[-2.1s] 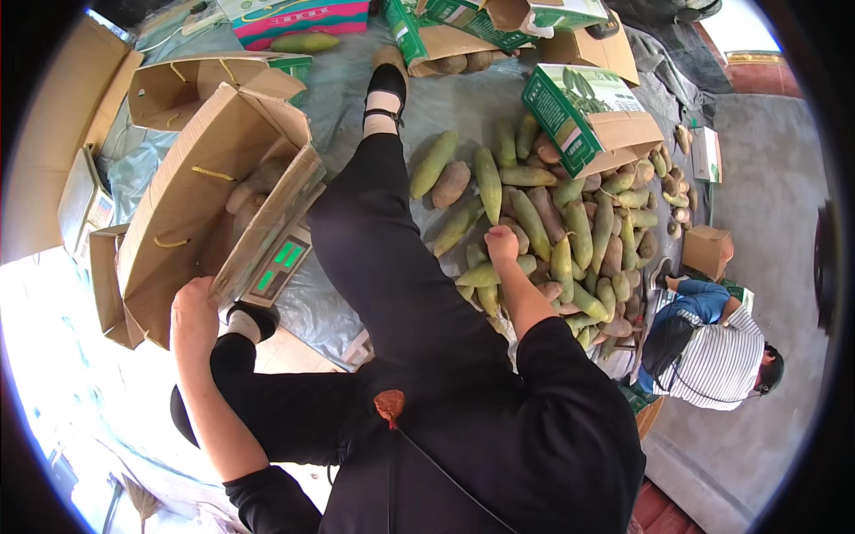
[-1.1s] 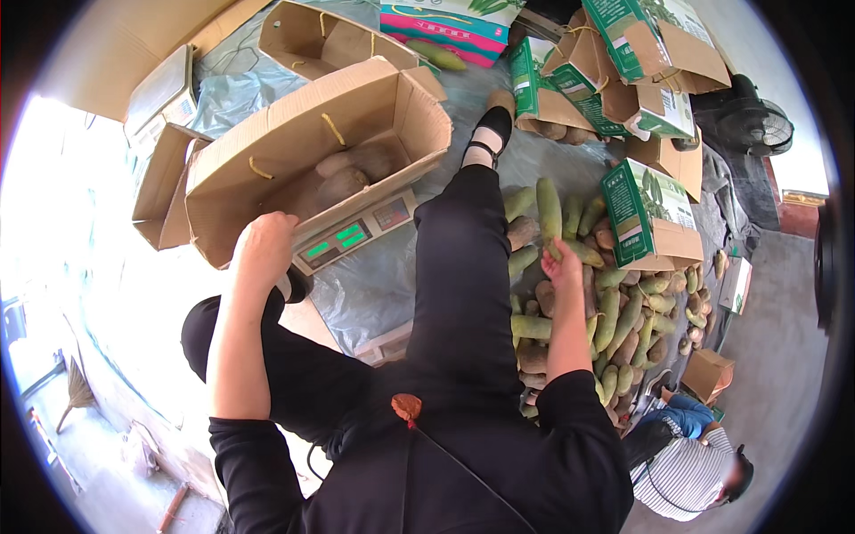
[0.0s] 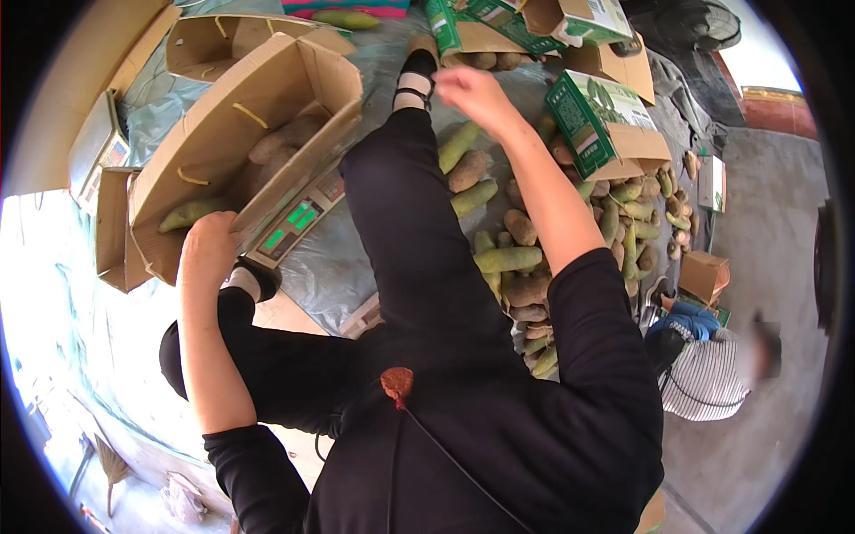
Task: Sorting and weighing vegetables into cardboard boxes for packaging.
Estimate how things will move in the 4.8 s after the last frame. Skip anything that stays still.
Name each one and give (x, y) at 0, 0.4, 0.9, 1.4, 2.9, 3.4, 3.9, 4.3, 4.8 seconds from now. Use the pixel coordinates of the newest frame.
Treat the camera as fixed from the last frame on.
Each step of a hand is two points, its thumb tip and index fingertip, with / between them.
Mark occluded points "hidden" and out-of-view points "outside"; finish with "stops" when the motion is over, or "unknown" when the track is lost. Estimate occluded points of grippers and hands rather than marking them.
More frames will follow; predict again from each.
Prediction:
plump green radish: (508, 259) (493, 261) (490, 207) (479, 103) (252, 161) stops
pale green radish: (473, 198) (473, 198) (473, 198) (473, 198) (473, 198) (481, 155) (488, 113) (353, 37) (313, 137)
left hand: (232, 231)/(233, 224) (231, 234)/(232, 220) (238, 234)/(238, 222) (237, 236)/(236, 229) (268, 208)/(262, 202) (239, 241)/(234, 234) stops
right hand: (440, 94)/(438, 87) (504, 249)/(501, 238) (491, 259)/(485, 247) (479, 119)/(504, 80) (481, 206)/(474, 195) (462, 200)/(459, 186) (496, 120)/(515, 98) (359, 54)/outside (457, 121)/(461, 107)

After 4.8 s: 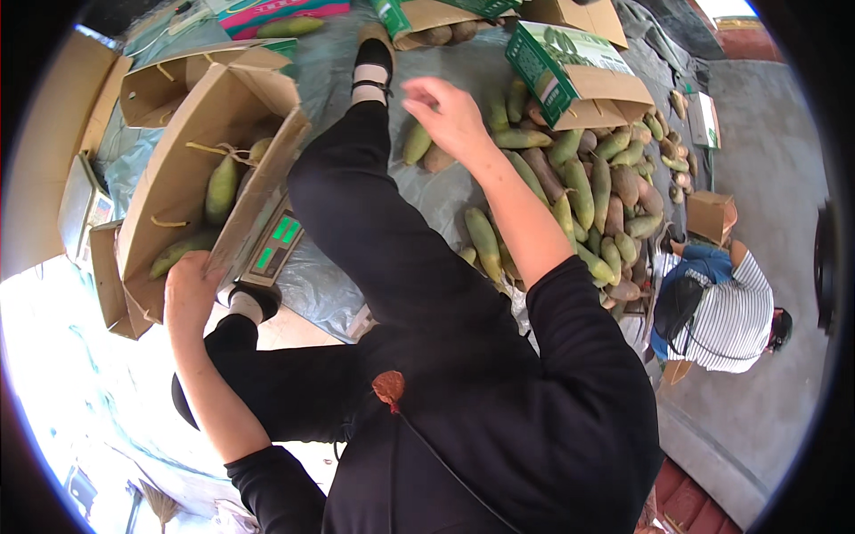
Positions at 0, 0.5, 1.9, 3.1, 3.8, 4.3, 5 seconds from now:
tapered green radish with long root: (562, 218) (562, 218) (394, 60) (221, 209) stops
brown radish: (507, 197) (507, 197) (507, 197) (507, 197) (507, 197) (498, 192) (270, 76)
right hand: (408, 105)/(410, 90) (498, 200)/(499, 199) (523, 25)/(487, 18) (454, 235)/(453, 235) (517, 196)/(533, 195) (503, 197)/(523, 194) (307, 66)/(302, 35)

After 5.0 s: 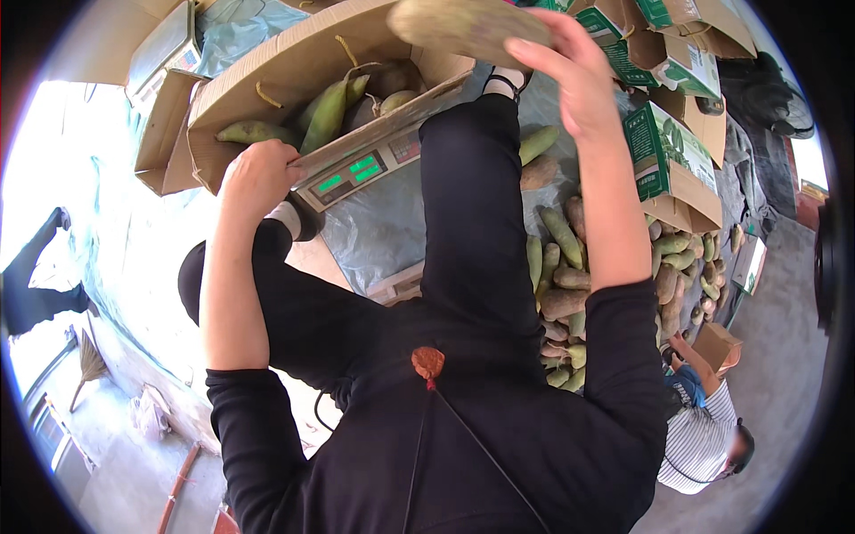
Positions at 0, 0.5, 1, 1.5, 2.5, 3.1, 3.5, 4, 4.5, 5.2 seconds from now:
open cardboard box with yellow handles: (323, 96) (323, 96) (323, 96) (323, 96) (323, 96) (323, 96) (323, 96) (322, 88) (325, 87) (178, 214)
long green radish: (254, 132) (254, 132) (254, 132) (254, 132) (254, 132) (254, 132) (254, 132) (254, 132) (255, 142) (164, 282)
pale green radish: (398, 101) (398, 101) (398, 101) (398, 101) (398, 101) (398, 101) (398, 101) (398, 101) (396, 102) (213, 203)
tapered green radish with long root: (325, 117) (325, 117) (325, 117) (325, 117) (325, 117) (325, 117) (325, 117) (325, 117) (323, 117) (189, 238)
brown radish: (468, 27) (399, 72) (399, 72) (399, 72) (399, 72) (399, 72) (399, 72) (399, 72) (397, 74) (203, 164)
left hand: (299, 172)/(290, 168) (306, 170)/(294, 164) (311, 165)/(299, 161) (302, 169)/(295, 161) (302, 174)/(294, 169) (303, 177)/(297, 164) (179, 132)/(161, 133) (229, 155)/(222, 177) (227, 151)/(220, 177) (156, 312)/(163, 313)
right hand: (520, 42)/(520, 14) (539, 155)/(539, 146) (513, 231)/(512, 228) (496, 239)/(499, 237) (496, 204)/(499, 198) (516, 131)/(514, 127) (494, 26)/(505, 37) (459, 42)/(476, 50) (458, 42)/(471, 45) (219, 110)/(241, 97)

